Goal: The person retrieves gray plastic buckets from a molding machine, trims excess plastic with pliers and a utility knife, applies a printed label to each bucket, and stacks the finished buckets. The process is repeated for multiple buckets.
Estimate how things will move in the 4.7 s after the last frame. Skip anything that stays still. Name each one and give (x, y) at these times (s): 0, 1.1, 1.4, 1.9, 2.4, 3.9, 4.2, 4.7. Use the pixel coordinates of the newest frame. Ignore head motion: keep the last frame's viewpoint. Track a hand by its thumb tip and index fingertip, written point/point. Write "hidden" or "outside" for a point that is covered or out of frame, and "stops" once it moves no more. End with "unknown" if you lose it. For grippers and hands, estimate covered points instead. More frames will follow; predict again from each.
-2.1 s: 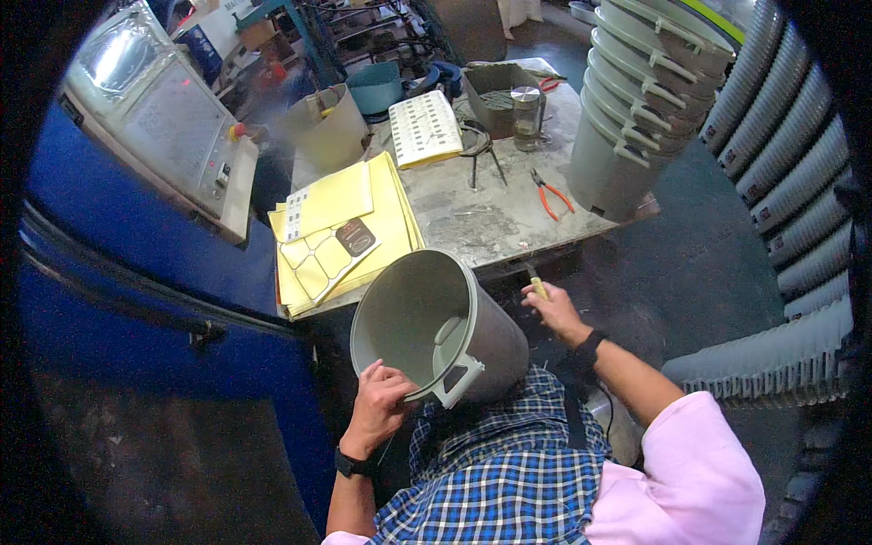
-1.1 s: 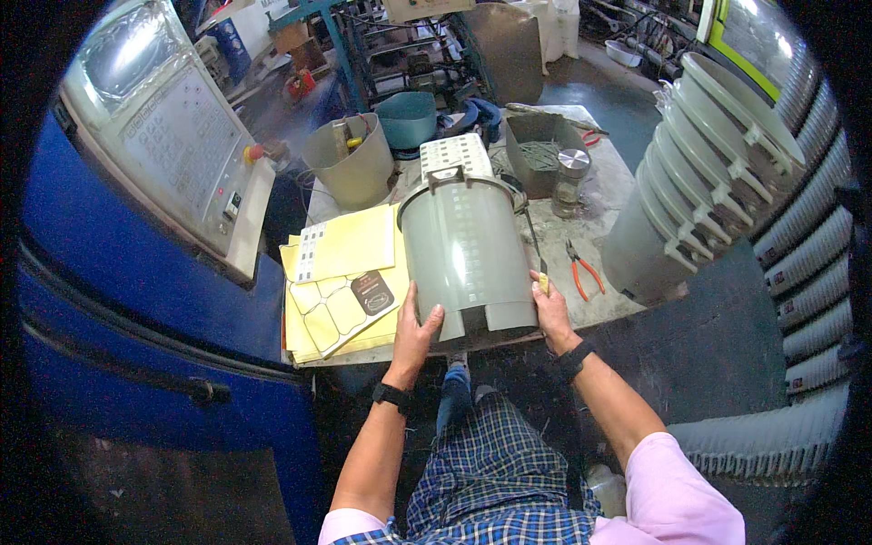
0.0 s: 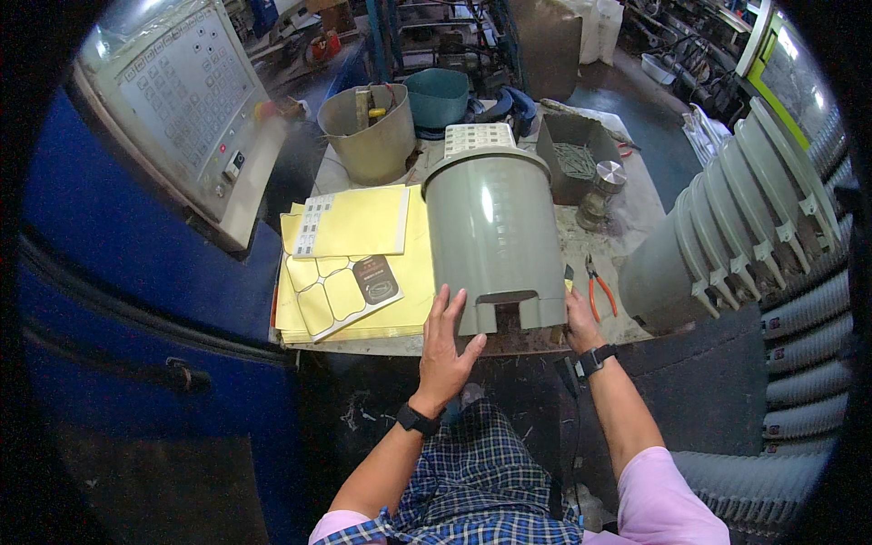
yellow label backing sheet with outlines: (343, 293) (345, 287) (349, 306) (343, 314) (355, 311) (346, 300) stops
brown printed label: (376, 279) (378, 277) (388, 309) (389, 318) (395, 301) (502, 233) (504, 230) (509, 229)
left hand: (486, 335)/(463, 290) (365, 308)/(365, 309) (370, 343)/(364, 336) (382, 354)/(380, 344) (381, 363)/(376, 357) (488, 208)/(481, 207) (486, 206)/(477, 207) (490, 215)/(453, 188)
right hand: (562, 285)/(551, 282) (524, 394)/(518, 389) (392, 349)/(393, 333) (393, 351)/(397, 343) (416, 294)/(420, 293) (521, 254)/(526, 265) (524, 254)/(526, 264) (524, 251)/(539, 255)

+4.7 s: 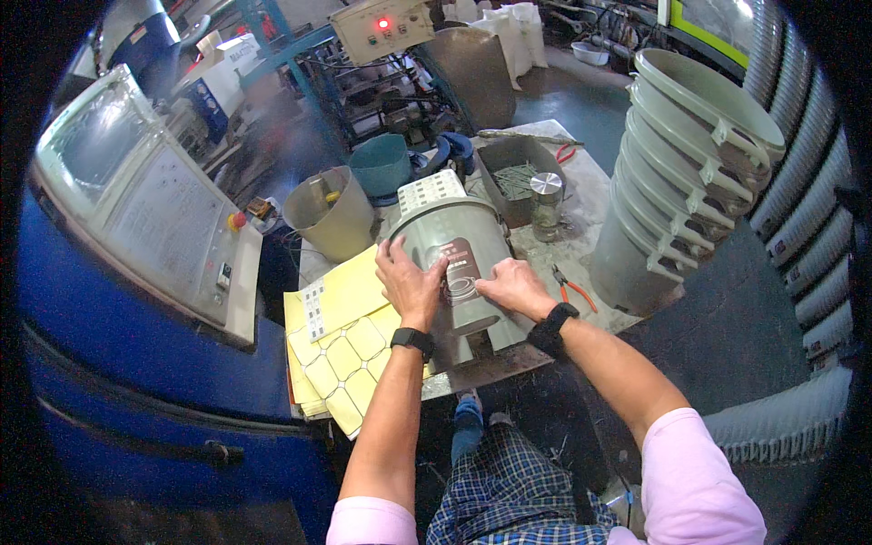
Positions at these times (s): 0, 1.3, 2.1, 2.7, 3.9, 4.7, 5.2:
gray plastic bucket: (461, 278) (461, 278) (461, 278) (461, 278) (459, 280) (467, 315) (517, 544)
brown printed label: (459, 270) (456, 272) (456, 272) (456, 272) (456, 272) (412, 392) hidden
yellow barcode sticker sheet: (343, 296) (349, 297) (396, 477) (421, 510) (349, 299) stops
left hand: (441, 263)/(403, 250) (339, 323)/(335, 322) (373, 478)/(348, 461) (384, 510)/(364, 486) (453, 358)/(455, 328) (389, 269)/(394, 299) outside
right hand: (478, 285)/(497, 282) (500, 442)/(493, 438) (363, 473)/(346, 463) (384, 479)/(382, 471) (528, 366)/(527, 348) (602, 369)/(600, 351) (561, 450)/(562, 433)

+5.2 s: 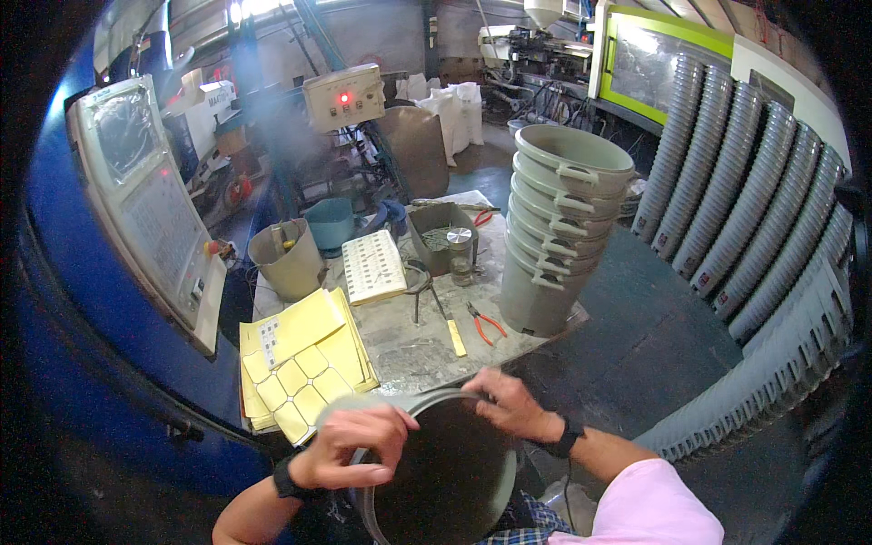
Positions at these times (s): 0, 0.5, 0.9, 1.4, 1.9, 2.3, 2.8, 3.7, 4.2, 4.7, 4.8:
gray plastic bucket: (443, 470) (593, 51) (579, 110) (575, 139) (573, 139) (585, 134) (585, 134) (576, 139) stops
left hand: (389, 473)/(381, 465) (329, 450)/(341, 460) (361, 467)/(372, 477) (392, 458)/(401, 470) (395, 461)/(403, 473) (386, 467)/(396, 479) (376, 475)/(386, 487) (388, 484)/(394, 492) (400, 485)/(406, 495) stops
right hand: (470, 404)/(468, 388) (689, 81)/(690, 85) (637, 63)/(636, 70) (638, 116)/(635, 121) (639, 127)/(639, 129) (596, 169)/(588, 164) (594, 145)/(588, 150) (624, 142)/(625, 134) (535, 403)/(533, 394) (591, 268)/(578, 265) (591, 239)/(576, 240)

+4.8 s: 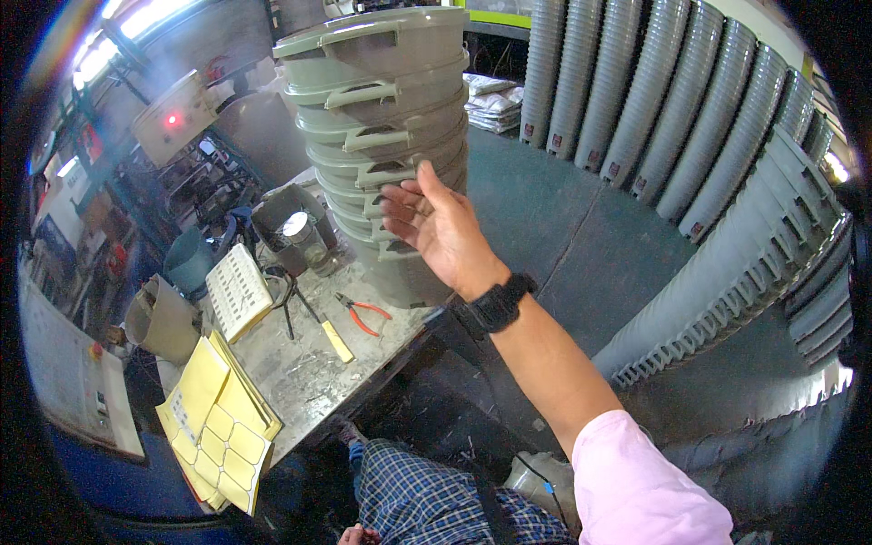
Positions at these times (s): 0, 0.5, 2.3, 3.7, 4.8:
right hand: (425, 178)/(408, 185) (380, 166)/(369, 184) (421, 474)/(421, 470) unknown

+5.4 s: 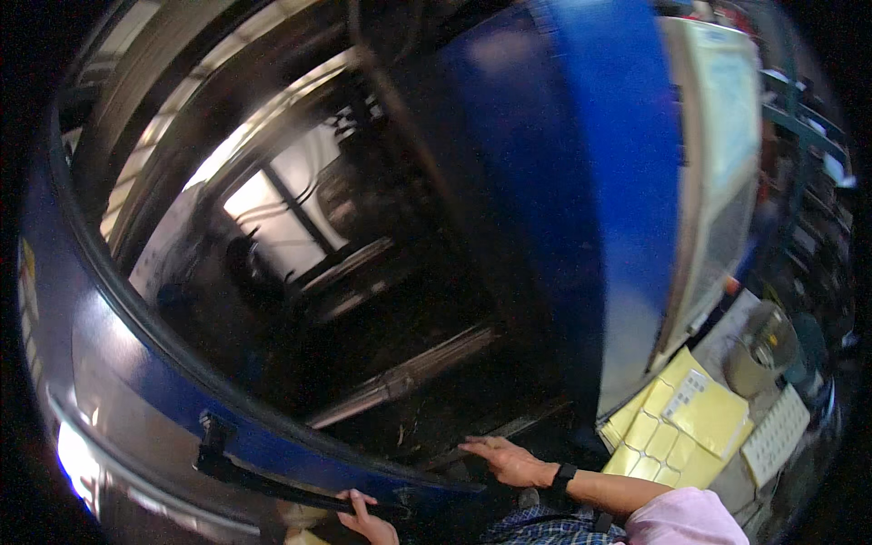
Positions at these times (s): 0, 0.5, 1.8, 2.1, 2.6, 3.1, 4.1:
gray plastic bucket: hidden hidden (335, 220) (283, 246) (352, 385) (481, 451) outside
blue sliding machine door: (191, 456) (181, 537) hidden hidden hidden hidden (306, 337)
left hand: (353, 490)/(352, 491) (304, 532)/(307, 533) unknown
right hand: (483, 462)/(461, 444) (416, 395)/(404, 382) (336, 250)/(340, 252) (290, 272)/(293, 269) (374, 367)/(382, 372) (463, 462)/(470, 451) outside

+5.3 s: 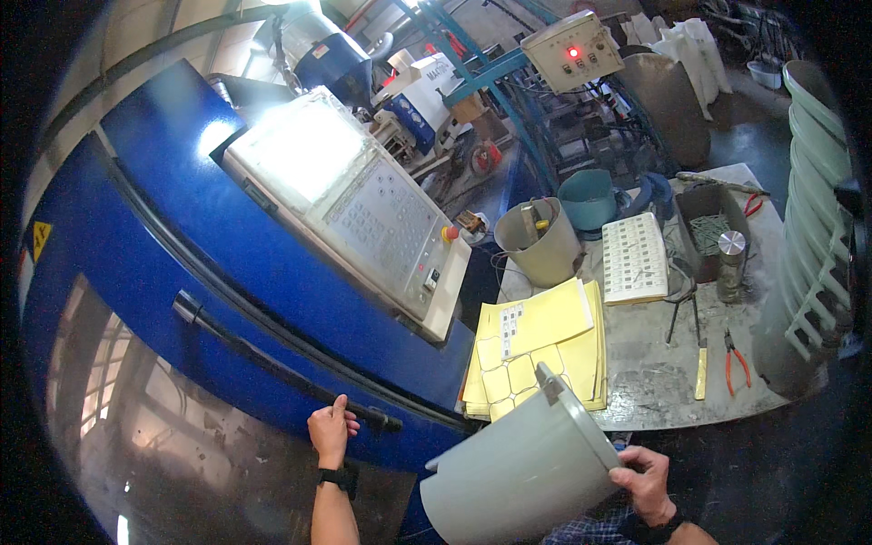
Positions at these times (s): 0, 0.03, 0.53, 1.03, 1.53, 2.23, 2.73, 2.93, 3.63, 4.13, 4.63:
gray plastic bucket: (518, 466) (519, 465) (559, 416) (557, 368) (559, 365) stops
yellow-handled utility knife: (702, 365) (702, 365) (702, 365) (702, 365) (702, 365) (702, 365) (702, 365) (702, 365) (702, 365) (702, 365) (712, 349)
orange-handled pliers: (734, 362) (734, 362) (734, 362) (734, 351) (706, 335) (577, 344) (582, 348) (583, 353) (682, 465) (735, 359) (740, 342)
blue sliding machine door: (218, 381) (219, 384) (337, 432) stops
gray plastic sprue: hidden hidden (466, 424) (540, 365) (553, 359) (557, 354) (568, 349) (516, 339) (667, 277) hidden hidden
left hand: (340, 393)/(352, 418) (341, 394)/(355, 415) (524, 473)/(507, 452) (554, 427)/(564, 414) (568, 421)/(575, 414) (578, 416)/(581, 410) (563, 353)/(563, 344) (528, 350)/(520, 353) (677, 306)/(673, 296) (561, 497)/(566, 495) (563, 493)/(569, 491)
right hand: (612, 475)/(615, 463) (619, 469)/(619, 459) (649, 430)/(641, 422) (730, 379)/(741, 362) (711, 356)/(705, 349) (596, 349)/(601, 331) (602, 345)/(607, 337) (607, 349)/(615, 339) (678, 484)/(675, 486) (728, 378)/(741, 362) (712, 351)/(715, 353)

